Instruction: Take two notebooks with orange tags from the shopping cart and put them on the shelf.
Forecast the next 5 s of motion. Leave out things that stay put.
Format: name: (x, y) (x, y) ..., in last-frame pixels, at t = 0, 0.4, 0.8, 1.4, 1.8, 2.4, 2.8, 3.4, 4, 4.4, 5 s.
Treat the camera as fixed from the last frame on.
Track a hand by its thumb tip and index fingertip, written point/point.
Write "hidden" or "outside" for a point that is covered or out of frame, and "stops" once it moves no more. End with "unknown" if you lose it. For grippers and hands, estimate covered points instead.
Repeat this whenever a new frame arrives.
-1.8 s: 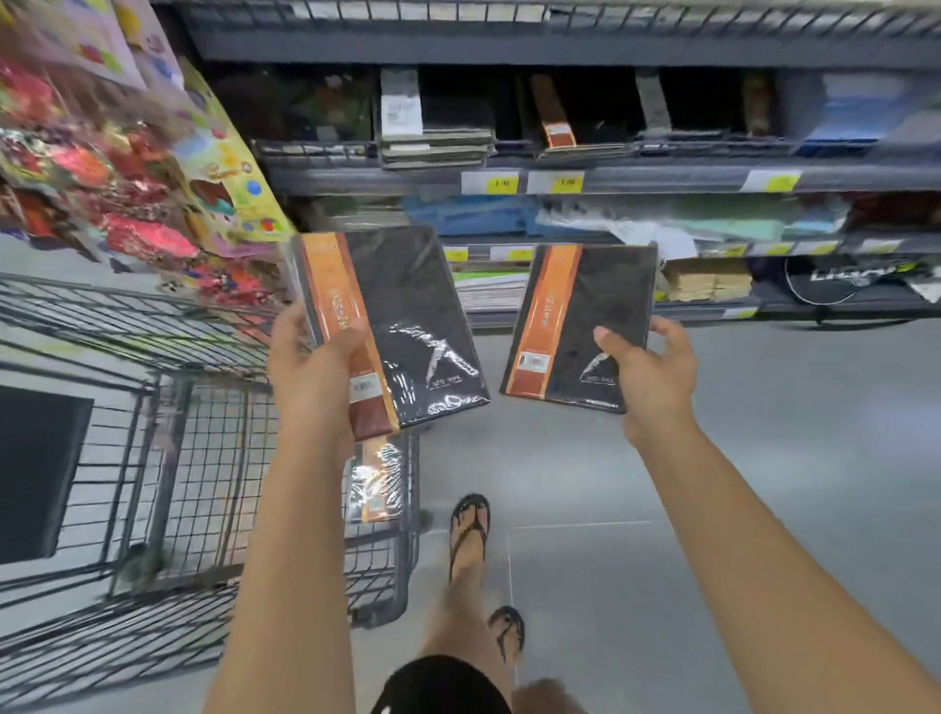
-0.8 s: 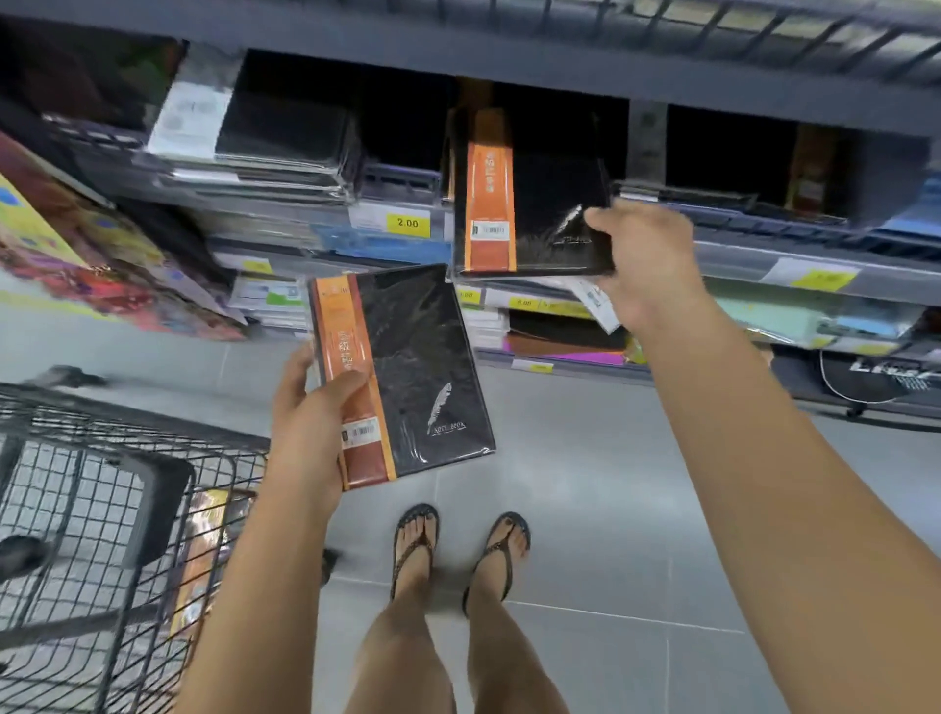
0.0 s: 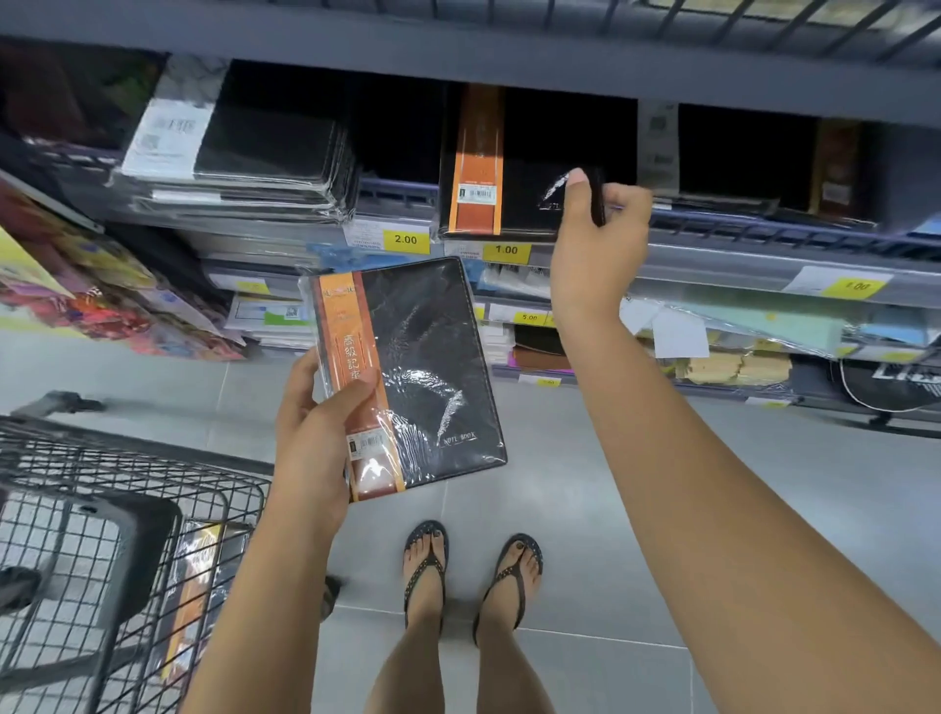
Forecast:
black notebook with orange side band: (522, 165) (558, 141) (558, 141) hidden hidden hidden hidden hidden hidden hidden hidden
black notebook with orange side band: (409, 375) (421, 389) (469, 305) (535, 204) (522, 179) (523, 162) (522, 156) (516, 149) stops
left hand: (372, 376)/(352, 342) (382, 403)/(359, 353) (432, 320)/(413, 280) (526, 291)/(456, 219) (503, 233)/(441, 169) (508, 211)/(431, 139) (493, 213)/(464, 152) (403, 343)/(363, 286) outside outside (125, 617)/(135, 551)
right hand: (581, 171)/(590, 192) (532, 375)/(544, 344) (548, 360)/(562, 309) (585, 234)/(606, 201) (544, 226)/(597, 183) (543, 235)/(611, 164) (547, 220)/(597, 158) (469, 343)/(531, 307) outside (71, 636)/(131, 581) (188, 595)/(227, 601)

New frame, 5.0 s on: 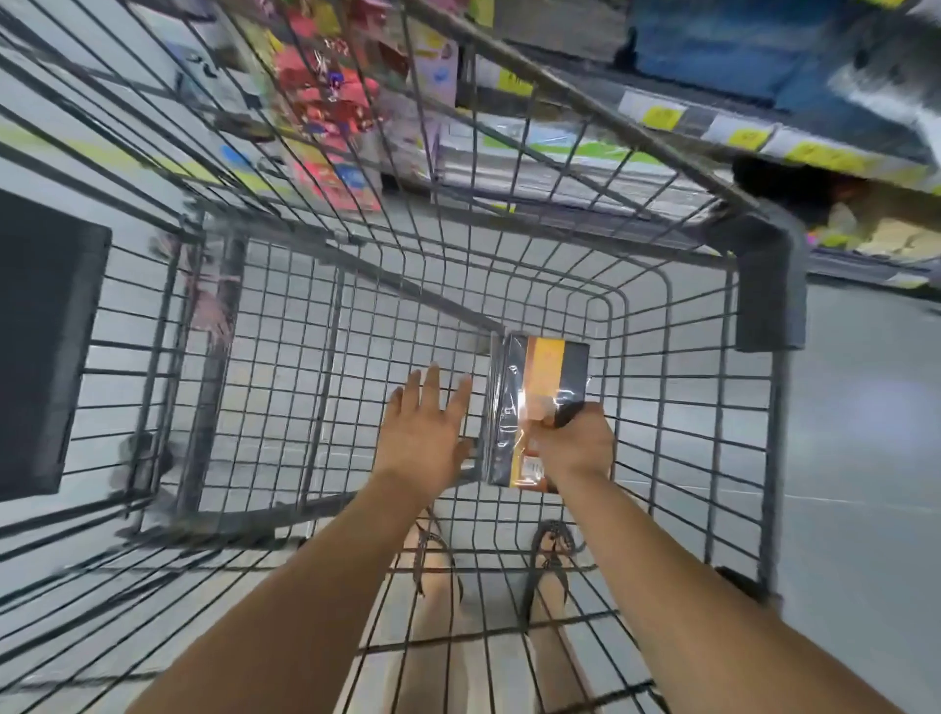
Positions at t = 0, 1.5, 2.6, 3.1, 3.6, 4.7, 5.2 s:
slim black notebook with orange center band: (541, 409) (787, 335) outside outside outside hidden hidden
slim black notebook with orange center band: (500, 412) (653, 379) outside outside outside outside outside
left hand: (472, 431)/(464, 366) (541, 323)/(544, 310) outside outside outside outside outside
right hand: (524, 412)/(559, 419) (846, 367)/(882, 336) outside outside outside outside outside

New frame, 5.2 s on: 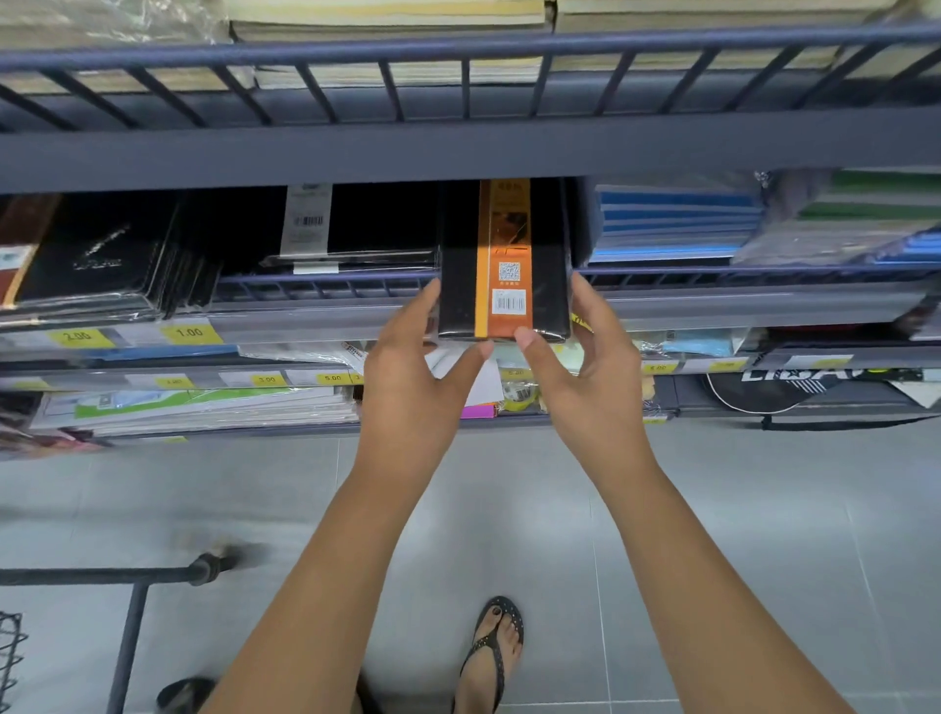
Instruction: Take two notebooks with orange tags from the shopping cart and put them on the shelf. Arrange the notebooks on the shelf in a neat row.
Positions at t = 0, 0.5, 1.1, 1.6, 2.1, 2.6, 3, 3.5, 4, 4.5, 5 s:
black notebook with orange side band: (77, 253) (77, 253) (77, 253) (77, 253) (77, 253) (86, 244) (122, 225) (135, 219) stops
slim black notebook with orange center band: (504, 258) (511, 230) (512, 215) (514, 209) (514, 209) (514, 209) (514, 209) (514, 209) (514, 209) (514, 209) hidden
left hand: (488, 340)/(441, 272) (492, 282)/(443, 241) (480, 241)/(457, 204) (460, 254)/(431, 199) (64, 333)/outside (62, 329)/(25, 240) (97, 278)/(81, 244) (88, 256)/(25, 171) (76, 247)/(65, 228) (0, 308)/outside outside
right hand: (512, 320)/(560, 269) (536, 259)/(579, 231) (537, 255)/(568, 229) (519, 281)/(574, 237) (128, 347)/(204, 250) (160, 315)/(151, 218) (163, 275)/(176, 184) (159, 253)/(240, 215) (165, 253)/(226, 254) (73, 283)/(135, 222) outside

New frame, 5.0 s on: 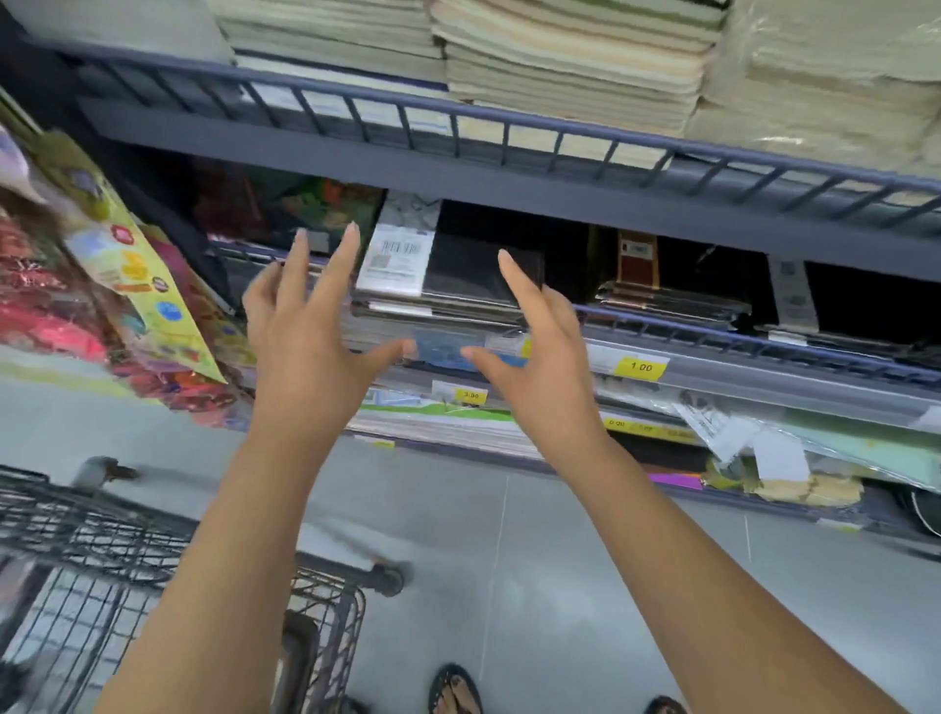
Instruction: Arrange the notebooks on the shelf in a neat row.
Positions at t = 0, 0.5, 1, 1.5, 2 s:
stack of black notebooks with white bands: (448, 265) (452, 265) (457, 241) (459, 233) (462, 232)
left hand: (411, 345)/(354, 233) (395, 324)/(393, 237) (401, 275)/(385, 251) (450, 257)/(390, 240) (440, 258)/(387, 208)
right hand: (466, 343)/(503, 250) (500, 332)/(502, 251) (507, 284)/(513, 208) (486, 261)/(547, 204) (489, 259)/(558, 208)

